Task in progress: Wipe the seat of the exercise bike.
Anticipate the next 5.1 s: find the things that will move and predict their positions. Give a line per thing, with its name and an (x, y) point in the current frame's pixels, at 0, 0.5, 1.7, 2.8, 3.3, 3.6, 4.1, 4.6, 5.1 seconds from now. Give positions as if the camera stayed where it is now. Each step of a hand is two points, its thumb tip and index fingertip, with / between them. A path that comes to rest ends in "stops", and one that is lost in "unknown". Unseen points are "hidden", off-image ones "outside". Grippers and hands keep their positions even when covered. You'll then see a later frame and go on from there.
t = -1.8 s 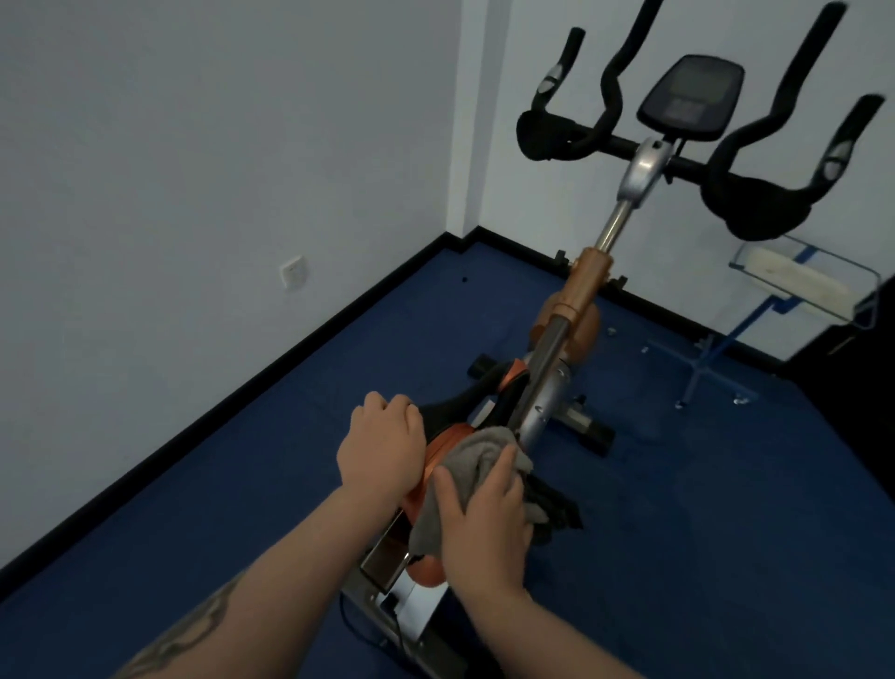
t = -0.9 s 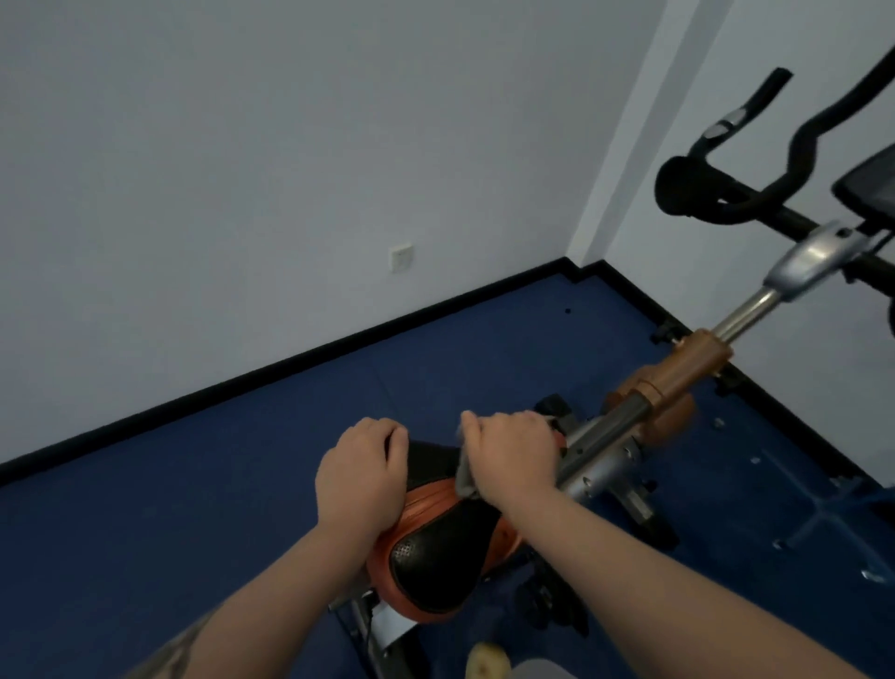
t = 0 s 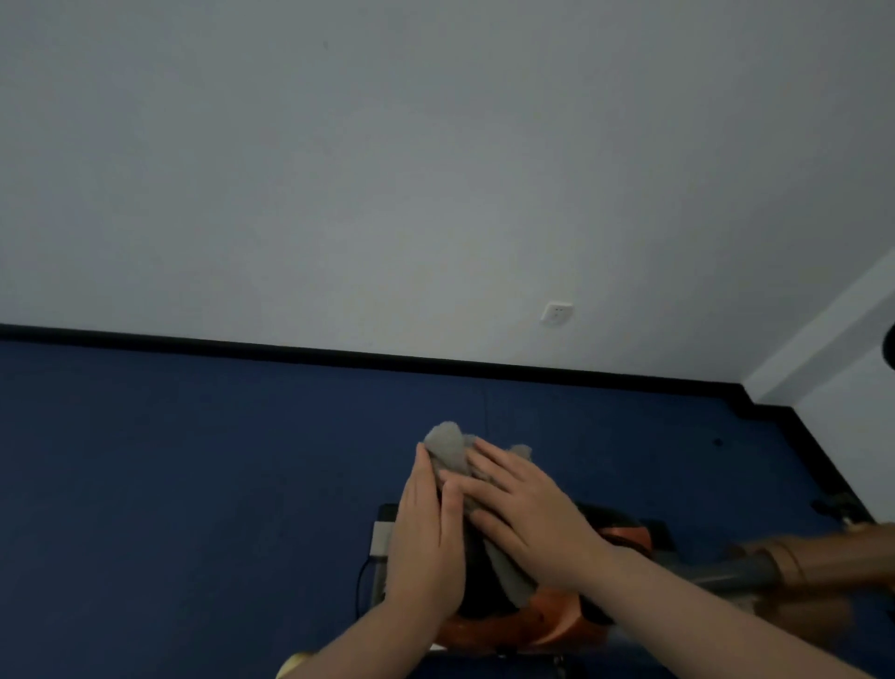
gray cleaning rag: (475, 497) (484, 463) (531, 524) (543, 525) (614, 510) (560, 500) (529, 499) (532, 503) (603, 501)
left hand: (455, 481)/(422, 437) (475, 478)/(464, 430) (503, 451)/(511, 468) (513, 461)/(510, 461) (512, 461)/(515, 461) (502, 449)/(514, 457) (484, 433)/(500, 451) (494, 444)/(518, 460) (493, 451)/(519, 466)
right hand: (466, 506)/(440, 468) (471, 471)/(468, 436) (494, 505)/(565, 518) (545, 504)/(615, 551) (624, 497)/(649, 521) (576, 477)/(588, 485) (475, 474)/(515, 438) (488, 492)/(556, 502) (578, 485)/(609, 484)

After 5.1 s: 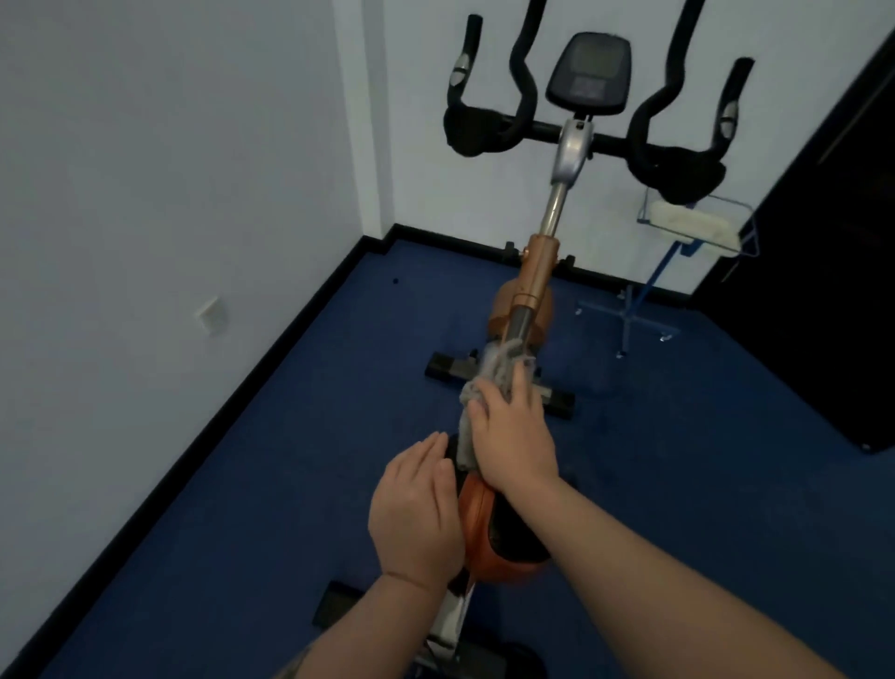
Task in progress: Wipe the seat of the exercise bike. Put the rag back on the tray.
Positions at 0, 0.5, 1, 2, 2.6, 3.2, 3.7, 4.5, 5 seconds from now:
gray cleaning rag: (492, 385) (543, 528) (753, 646) (744, 531) outside outside outside (867, 271) (799, 211)
left hand: (438, 459)/(445, 440) (452, 467)/(446, 440) (686, 565)/(739, 574) (721, 508)/(685, 504) outside (848, 524)/(844, 523) (841, 379)/(841, 387) (823, 253)/(818, 262) (749, 201)/(745, 211)
right hand: (475, 397)/(476, 373) (555, 522)/(534, 489) (788, 633)/(765, 594) (817, 530)/(777, 524) outside outside outside (871, 261)/(864, 262) (803, 198)/(800, 208)

